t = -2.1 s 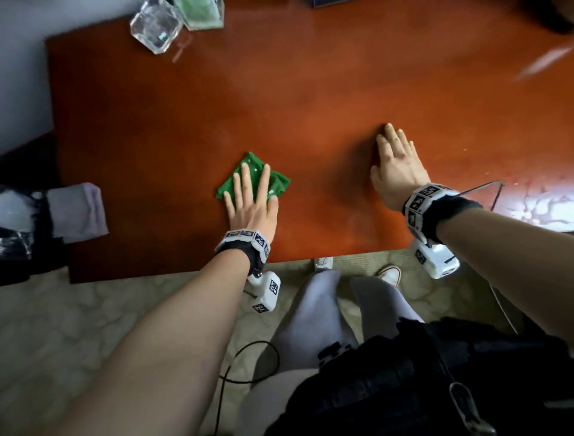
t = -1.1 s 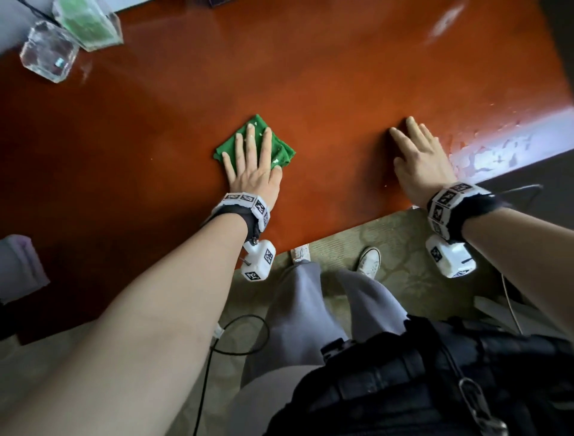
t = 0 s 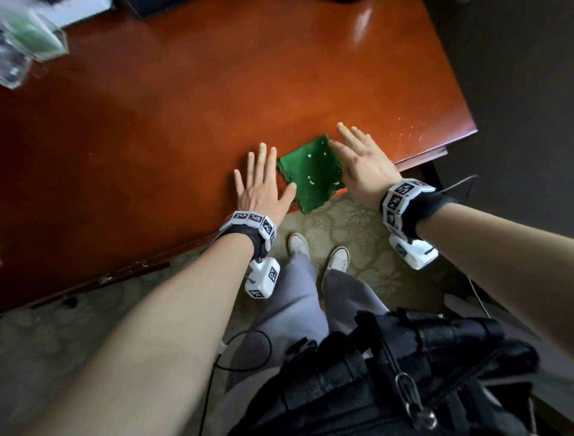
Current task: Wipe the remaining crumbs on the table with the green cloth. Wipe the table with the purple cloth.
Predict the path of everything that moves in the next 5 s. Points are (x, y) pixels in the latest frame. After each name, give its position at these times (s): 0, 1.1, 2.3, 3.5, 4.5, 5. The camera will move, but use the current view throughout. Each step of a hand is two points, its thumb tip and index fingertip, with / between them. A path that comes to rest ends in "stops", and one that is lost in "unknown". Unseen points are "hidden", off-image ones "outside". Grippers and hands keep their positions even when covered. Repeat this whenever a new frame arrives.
green cloth: (312, 172) (441, 126) (431, 122) stops
left hand: (291, 185)/(272, 149) (308, 180)/(271, 161) (318, 197)/(310, 200) outside outside outside
right hand: (350, 169)/(332, 139) (441, 152)/(420, 117) (397, 133)/(382, 136) outside/(7, 204) outside outside

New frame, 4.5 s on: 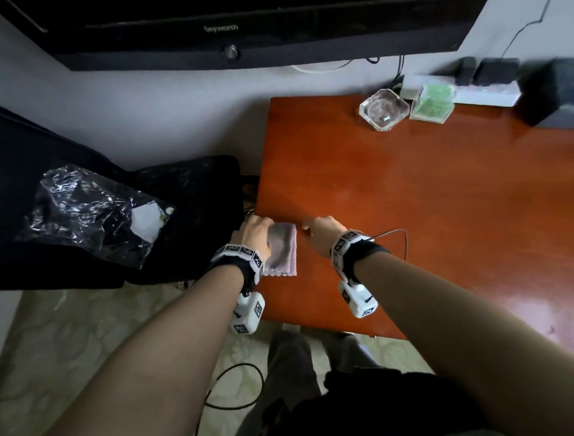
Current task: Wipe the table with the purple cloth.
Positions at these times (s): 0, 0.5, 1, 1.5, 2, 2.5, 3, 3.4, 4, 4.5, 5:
purple cloth: (279, 249) (275, 267) (294, 233) (393, 287) outside outside outside outside outside outside outside
left hand: (265, 241)/(271, 223) (261, 247)/(263, 238) (275, 219)/(281, 216) (383, 264)/(380, 255) (488, 297)/(486, 286) (507, 310)/(538, 285) (518, 308)/(538, 286) outside outside outside outside
right hand: (308, 235)/(303, 228) (283, 243)/(287, 238) (305, 223)/(315, 213) (403, 291)/(413, 291) outside outside (567, 362)/outside outside outside outside outside

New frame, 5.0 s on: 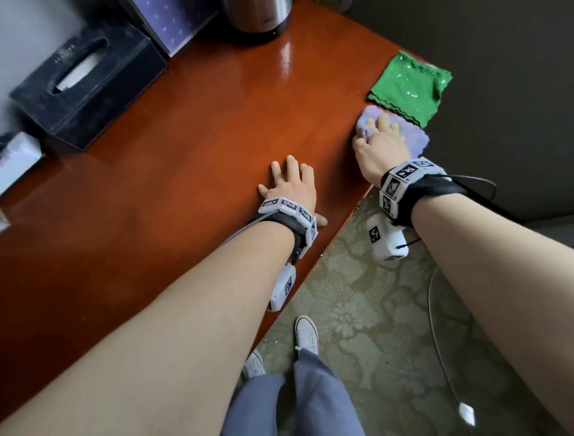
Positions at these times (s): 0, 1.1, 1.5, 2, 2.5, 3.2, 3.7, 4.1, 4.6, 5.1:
purple cloth: (391, 133) (351, 143) (365, 140) (368, 140) (350, 169) (319, 201) (251, 277) (267, 252) (175, 309) (197, 323)
left hand: (326, 223)/(301, 167) (323, 222)/(300, 167) (323, 222)/(300, 167) (324, 221)/(300, 166) (308, 238)/(296, 180) (234, 278)/(214, 232) (208, 321)/(201, 282) (183, 363)/(169, 327) (188, 377)/(173, 336) (152, 410)/(155, 370)
right hand: (362, 138)/(370, 130) (370, 122)/(371, 124) (336, 161)/(352, 130) (345, 169)/(350, 134) (333, 200)/(332, 166) (300, 231)/(303, 196) (247, 322)/(237, 283) (246, 281)/(248, 244) (197, 317)/(184, 302) (212, 348)/(180, 330)

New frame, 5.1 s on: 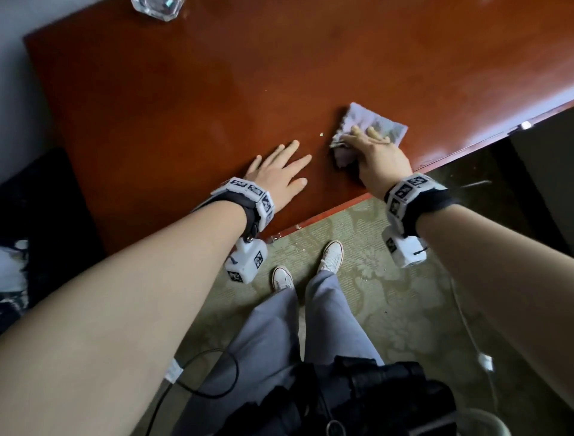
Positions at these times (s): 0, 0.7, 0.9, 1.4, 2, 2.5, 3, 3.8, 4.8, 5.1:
purple cloth: (368, 134) (360, 170) (392, 130) (289, 195) (359, 221) (283, 235) (250, 247) (166, 222) (114, 152) (98, 109)
left hand: (303, 178)/(311, 156) (259, 224)/(254, 188) (258, 223)/(253, 188) (244, 228)/(230, 191) (268, 270)/(233, 221) (266, 276)/(238, 225) (240, 261)/(230, 267) (195, 244)/(174, 213) (154, 162)/(126, 138) (141, 121)/(110, 96)
right hand: (367, 159)/(343, 136) (365, 199)/(344, 171) (388, 143)/(380, 128) (293, 213)/(280, 205) (371, 211)/(366, 207) (299, 230)/(295, 226) (256, 229)/(250, 230) (221, 204)/(219, 169) (181, 112)/(177, 76) (205, 72)/(202, 41)

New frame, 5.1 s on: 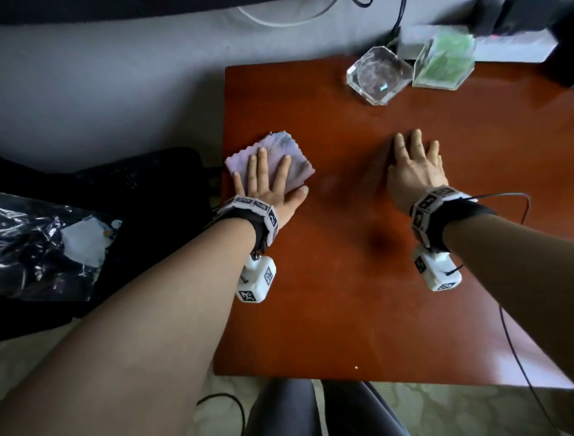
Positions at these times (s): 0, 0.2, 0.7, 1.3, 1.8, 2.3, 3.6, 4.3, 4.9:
purple cloth: (270, 165) (270, 146) (262, 97) (266, 73) (311, 66) (318, 67) (277, 145) (251, 204) (286, 304)
left hand: (305, 190)/(285, 155) (304, 170)/(285, 136) (293, 121)/(279, 93) (297, 99)/(284, 66) (332, 103)/(333, 65) (336, 113)/(340, 71) (293, 179)/(297, 143) (262, 247)/(271, 206) (280, 348)/(288, 289)
right hand: (392, 169)/(401, 136) (392, 165)/(400, 135) (389, 161)/(400, 139) (390, 163)/(401, 143) (388, 163)/(401, 137) (389, 162)/(401, 136) (390, 175)/(401, 136) (358, 252)/(367, 208) (281, 335)/(287, 289)

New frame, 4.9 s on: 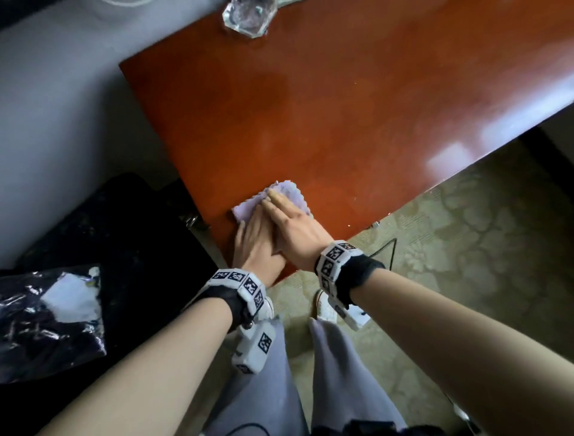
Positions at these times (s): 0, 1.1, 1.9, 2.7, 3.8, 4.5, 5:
purple cloth: (272, 209) (296, 224) (321, 188) (381, 146) (358, 88) (306, 40) (368, 43)
left hand: (285, 242)/(268, 202) (259, 216)/(248, 176) (267, 213)/(271, 147) (295, 185)/(302, 111) (301, 178)/(304, 111) (292, 125)/(260, 63) (295, 94)/(275, 72)
right hand: (280, 232)/(266, 197) (269, 239)/(284, 208) (298, 205)/(303, 172) (354, 161)/(364, 129) (337, 112)/(334, 77) (289, 68)/(279, 37) (338, 57)/(349, 25)

